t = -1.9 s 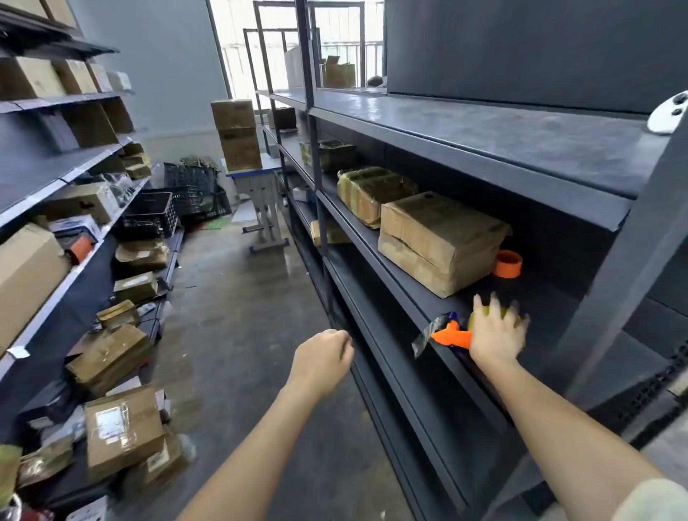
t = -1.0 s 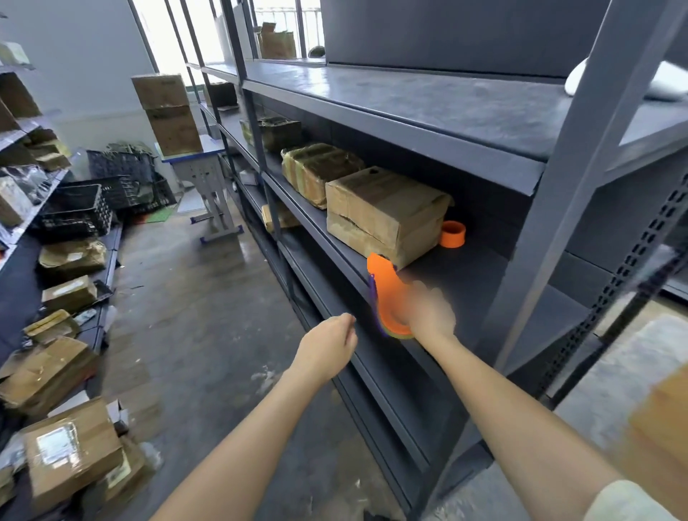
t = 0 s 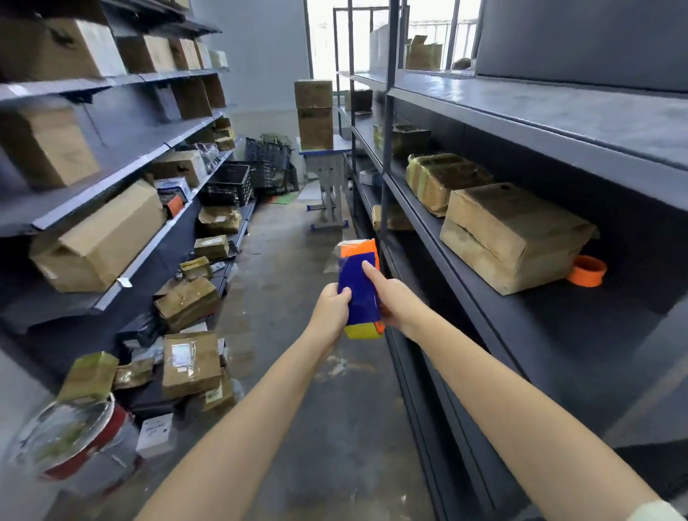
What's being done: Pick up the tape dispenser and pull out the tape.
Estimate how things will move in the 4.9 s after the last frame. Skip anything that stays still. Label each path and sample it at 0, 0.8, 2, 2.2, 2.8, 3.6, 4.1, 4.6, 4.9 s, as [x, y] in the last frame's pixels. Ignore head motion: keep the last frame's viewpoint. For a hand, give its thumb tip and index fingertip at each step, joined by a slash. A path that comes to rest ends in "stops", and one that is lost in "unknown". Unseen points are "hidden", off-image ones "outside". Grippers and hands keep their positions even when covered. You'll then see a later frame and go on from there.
orange and blue tape dispenser: [360, 289] [292, 295] [269, 188] [273, 169] [277, 152] [276, 122] [271, 114] [267, 103] [275, 98]
left hand: [347, 291]/[357, 291] [246, 269]/[251, 272] [263, 172]/[261, 176] [267, 149]/[262, 150] [252, 137]/[251, 137] [271, 118]/[272, 116] [268, 113]/[270, 111] [259, 96]/[263, 96] [268, 94]/[271, 92]
right hand: [358, 268]/[352, 297] [289, 288]/[287, 298] [265, 187]/[266, 193] [269, 169]/[270, 175] [276, 151]/[278, 156] [273, 120]/[274, 126] [270, 111]/[271, 115] [267, 99]/[267, 106] [276, 96]/[275, 101]

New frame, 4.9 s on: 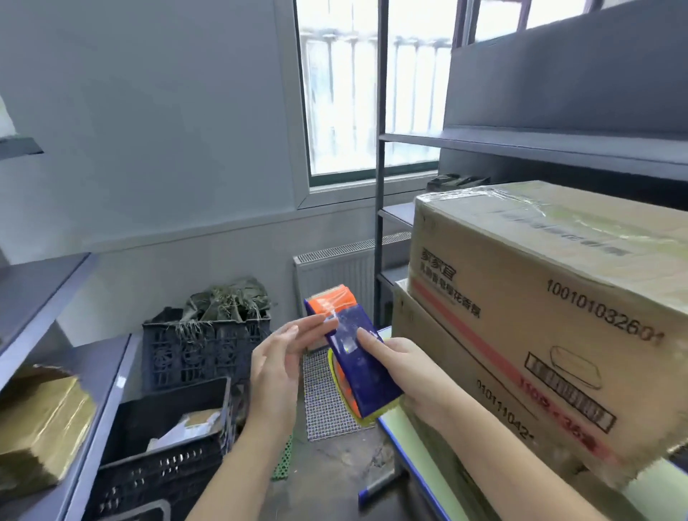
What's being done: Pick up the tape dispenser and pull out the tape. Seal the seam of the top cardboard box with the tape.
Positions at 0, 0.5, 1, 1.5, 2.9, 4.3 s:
orange and blue tape dispenser: [354, 356] [382, 239] [418, 140] [489, 167] [490, 185] [487, 185]
cardboard soap box with red stripe: [554, 312] [554, 312] [554, 312] [554, 312] [554, 303] [520, 292]
left hand: [299, 326]/[331, 322] [342, 215]/[360, 209] [392, 186]/[403, 185] [428, 190]/[445, 194] [422, 199]/[443, 190] [449, 168]/[444, 179]
right hand: [352, 333]/[347, 362] [387, 229]/[375, 243] [437, 121]/[417, 148] [478, 160]/[512, 182] [468, 244]/[540, 238] [460, 179]/[481, 174]

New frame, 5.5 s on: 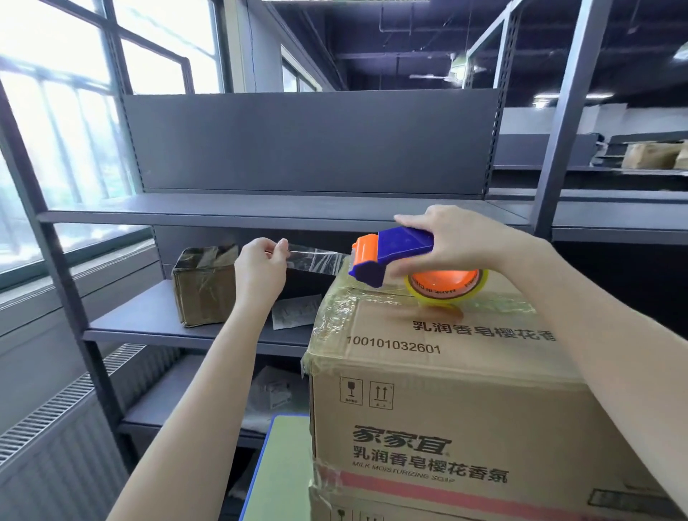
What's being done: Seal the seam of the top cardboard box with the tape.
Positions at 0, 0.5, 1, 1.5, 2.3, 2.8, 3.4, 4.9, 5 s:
orange and blue tape dispenser: [417, 263] [414, 266] [412, 268] [411, 269] [416, 269] [480, 266] [519, 271] [460, 271] [462, 271]
left hand: [280, 235]/[286, 252] [286, 258]/[295, 279] [314, 315]/[316, 326] [317, 299]/[322, 308] [356, 288]/[354, 283] [361, 290]/[355, 274] [368, 291]/[356, 271] [439, 315]/[402, 273] [440, 317]/[403, 278]
right hand: [383, 263]/[387, 226] [426, 240]/[395, 227] [426, 240]/[395, 225] [429, 239]/[384, 222] [437, 247]/[393, 230] [504, 244]/[455, 230] [539, 244]/[487, 236] [484, 245]/[436, 237] [486, 247]/[438, 236]

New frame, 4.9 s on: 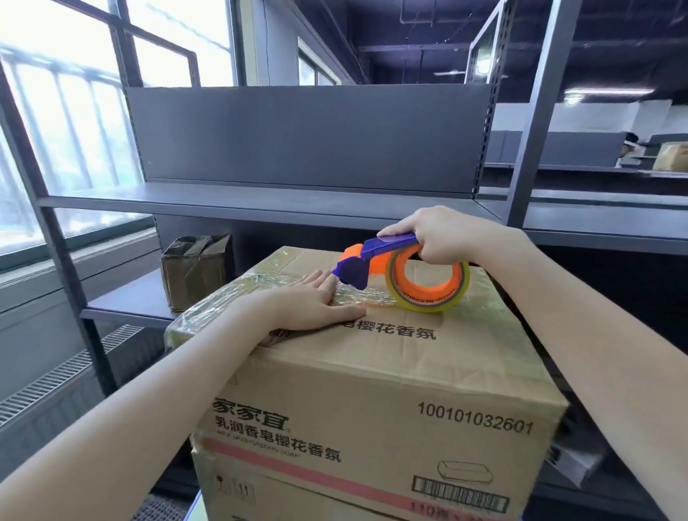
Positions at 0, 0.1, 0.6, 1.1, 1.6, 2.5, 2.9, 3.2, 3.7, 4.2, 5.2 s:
orange and blue tape dispenser: [401, 269] [405, 269] [510, 272] [500, 276] [510, 280] [630, 312] [619, 323] [573, 327] [648, 364] [615, 394] [607, 392]
left hand: [363, 311]/[344, 268] [364, 313]/[344, 273] [372, 312]/[361, 276] [442, 325]/[410, 285] [437, 327]/[417, 284] [482, 334]/[433, 286] [529, 348]/[478, 295] [480, 336]/[464, 289] [495, 348]/[478, 302] [496, 350]/[499, 309] [509, 363]/[460, 354]
right hand: [417, 243]/[373, 234] [419, 246]/[375, 233] [514, 242]/[458, 226] [499, 243]/[443, 235] [512, 247]/[455, 234] [624, 283]/[552, 260] [614, 296]/[545, 268] [568, 302]/[514, 269] [650, 328]/[576, 286] [614, 363]/[539, 316] [612, 375]/[556, 324]

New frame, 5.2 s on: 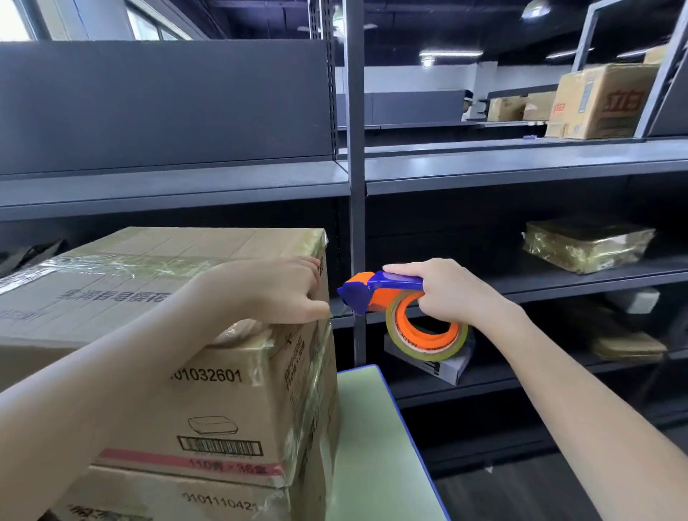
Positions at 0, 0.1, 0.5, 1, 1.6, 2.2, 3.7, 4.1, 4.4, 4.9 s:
orange and blue tape dispenser: [404, 308] [408, 304] [385, 247] [163, 202] [38, 237] [38, 237] [38, 237] [38, 237] [38, 237] [149, 210]
cardboard soap box with red stripe: [167, 349] [167, 349] [167, 349] [167, 349] [138, 353] [174, 356] [205, 345] [217, 355] stops
cardboard disinfectant box: [204, 494] [204, 494] [204, 494] [204, 494] [204, 494] [302, 470] [245, 505] [234, 510] stops
left hand: [326, 306]/[303, 309] [325, 310]/[304, 307] [324, 290]/[333, 277] [132, 268]/[139, 263] [86, 268]/[98, 255] [67, 300]/[64, 306] [224, 358]/[205, 283] [201, 262]/[177, 289] [197, 237]/[168, 235] [170, 228]/[174, 245]
right hand: [423, 293]/[381, 261] [430, 289]/[386, 255] [407, 235]/[383, 184] [215, 205]/[212, 150] [54, 348]/[85, 265] [216, 330]/[205, 294] [307, 316]/[273, 286] [250, 273]/[284, 283] [244, 216]/[236, 205] [219, 215]/[215, 206]

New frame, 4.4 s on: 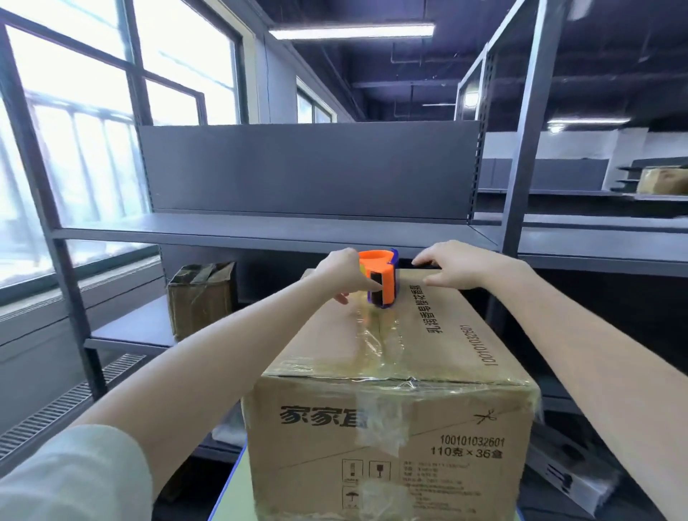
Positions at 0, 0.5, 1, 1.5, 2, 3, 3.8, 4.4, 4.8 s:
orange and blue tape dispenser: [376, 276] [389, 269] [432, 259] [341, 319] [156, 331] hidden hidden [336, 511] [365, 515]
left hand: [379, 287]/[358, 282] [354, 275]/[354, 290] [330, 235]/[323, 255] [307, 269]/[303, 286] [271, 277]/[262, 300] [226, 310]/[204, 336] [218, 361]/[207, 381] [253, 386]/[240, 413] [261, 383]/[250, 411]
right hand: [423, 276]/[411, 264] [388, 269]/[383, 260] [404, 264]/[405, 266] [376, 322]/[366, 263] [395, 305]/[357, 242] [362, 305]/[305, 252] [448, 306]/[387, 261] [457, 303]/[391, 271] [454, 303]/[394, 275]

